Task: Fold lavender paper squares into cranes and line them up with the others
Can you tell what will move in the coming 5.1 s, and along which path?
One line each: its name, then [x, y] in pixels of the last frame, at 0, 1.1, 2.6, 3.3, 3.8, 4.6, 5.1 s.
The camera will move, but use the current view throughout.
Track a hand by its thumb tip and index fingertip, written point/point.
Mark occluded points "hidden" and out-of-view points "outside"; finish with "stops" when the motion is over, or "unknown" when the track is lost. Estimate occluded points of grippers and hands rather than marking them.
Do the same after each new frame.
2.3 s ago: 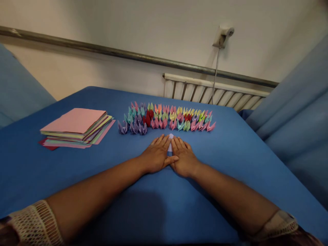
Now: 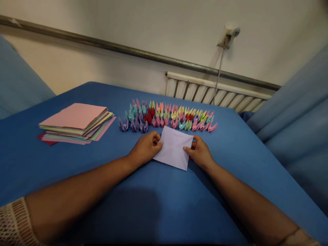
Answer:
left hand: [164, 144]/[161, 140] [167, 145]/[166, 138] [173, 176]/[171, 150] [168, 154]/[174, 137] [165, 148]/[170, 147] [160, 152]/[170, 148] [166, 146]/[165, 144]
right hand: [184, 147]/[187, 139] [185, 145]/[187, 134] [171, 164]/[175, 148] [182, 147]/[183, 147] [191, 143]/[184, 134] [184, 154]/[178, 150] [183, 145]/[180, 143]

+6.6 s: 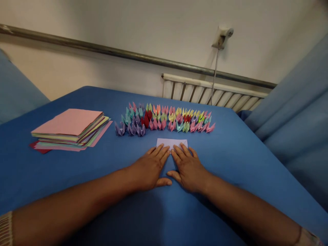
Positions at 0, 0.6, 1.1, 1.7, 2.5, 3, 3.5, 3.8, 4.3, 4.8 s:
lavender paper square: [172, 145] [173, 146] [172, 146] [170, 138] [170, 143] [172, 146] [171, 146] [170, 147] [168, 148] [166, 149]
left hand: [173, 185]/[171, 153] [165, 150]/[161, 149] [164, 150]/[163, 143] [163, 138]/[161, 137] [167, 146]/[165, 145] [168, 150]/[169, 144] [167, 148]/[167, 143] [167, 148]/[164, 145] [164, 142]/[162, 140] [162, 144]/[164, 139]
right hand: [166, 173]/[171, 151] [179, 147]/[185, 137] [176, 149]/[183, 139] [178, 141]/[179, 140] [172, 148]/[171, 143] [168, 153]/[169, 143] [172, 157]/[169, 145] [172, 147]/[174, 144] [169, 147]/[173, 149] [168, 159]/[164, 150]

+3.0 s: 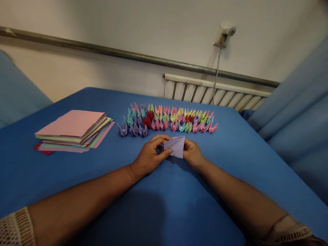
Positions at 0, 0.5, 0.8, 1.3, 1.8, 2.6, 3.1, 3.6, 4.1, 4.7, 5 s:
lavender paper square: [175, 146] [174, 146] [173, 147] [171, 148] [169, 149] [170, 150] [170, 150] [169, 150] [170, 150] [171, 149] [174, 154]
left hand: [171, 150]/[172, 144] [170, 148]/[170, 143] [170, 148]/[167, 145] [167, 142]/[164, 140] [165, 144]/[166, 139] [164, 160]/[171, 155] [165, 155]/[166, 156] [166, 151]/[164, 153] [166, 155]/[170, 154] [167, 154]/[171, 155] [171, 162]/[175, 154]
right hand: [171, 153]/[171, 143] [175, 157]/[172, 145] [175, 147]/[176, 144] [172, 147]/[176, 149] [171, 159]/[166, 150] [178, 159]/[174, 154] [175, 155]/[175, 155] [176, 153]/[178, 156] [177, 160]/[172, 157] [176, 146]/[171, 142] [181, 155]/[177, 154]

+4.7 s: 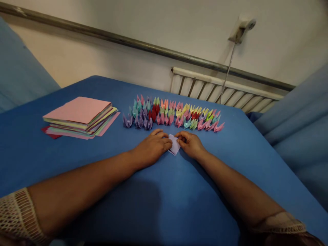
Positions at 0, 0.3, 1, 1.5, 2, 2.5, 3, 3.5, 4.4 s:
left hand: [170, 149]/[174, 149] [173, 157]/[177, 149] [174, 154]/[172, 154] [171, 152]/[170, 154] [172, 152]/[170, 154] [171, 151]/[169, 154] [173, 149]/[174, 148] [172, 149]/[174, 147] [175, 166]/[179, 157]
right hand: [179, 141]/[174, 137] [184, 151]/[179, 149] [180, 149]/[181, 150] [180, 149]/[180, 150] [179, 148]/[182, 151] [180, 148]/[181, 149] [180, 148]/[182, 149] [179, 151]/[174, 147] [181, 150]/[179, 148]

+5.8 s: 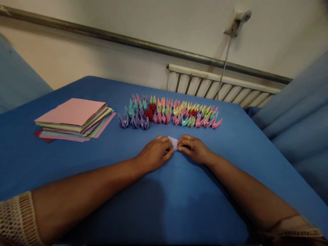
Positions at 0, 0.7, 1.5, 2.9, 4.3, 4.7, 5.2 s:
lavender paper square: [173, 143] [174, 143] [175, 143] [169, 142] [175, 147] [168, 141] [171, 152]
left hand: [173, 151]/[172, 153] [171, 153]/[177, 150] [173, 155]/[174, 154] [175, 147]/[170, 144] [177, 154]/[177, 151] [175, 143]/[173, 143] [176, 147]/[172, 147]
right hand: [178, 150]/[178, 151] [179, 145]/[179, 144] [176, 145]/[181, 139] [170, 143]/[175, 145] [174, 144]/[178, 146] stops

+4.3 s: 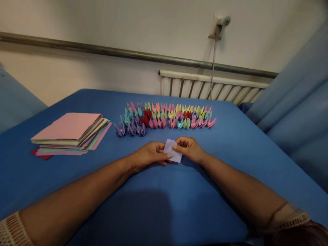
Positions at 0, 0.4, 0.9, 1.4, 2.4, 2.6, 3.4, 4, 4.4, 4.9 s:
lavender paper square: [173, 151] [165, 146] [169, 156] [164, 145] [167, 145] [168, 144] [172, 144] [169, 144] [170, 147] [171, 147]
left hand: [174, 158]/[175, 155] [172, 147]/[170, 147] [174, 150]/[169, 151] [166, 141]/[161, 143] [168, 142]/[166, 143] [167, 141]/[166, 144] [168, 147]/[170, 139] [170, 150]/[168, 137] [170, 148]/[168, 138] [175, 157]/[171, 140]
right hand: [171, 148]/[176, 149] [169, 147]/[173, 150] [170, 147]/[175, 150] [167, 149]/[172, 153] [175, 150]/[175, 150] [176, 146]/[176, 148] [177, 138]/[178, 149] [175, 140]/[176, 148] [175, 141]/[176, 148] [172, 146]/[174, 148]

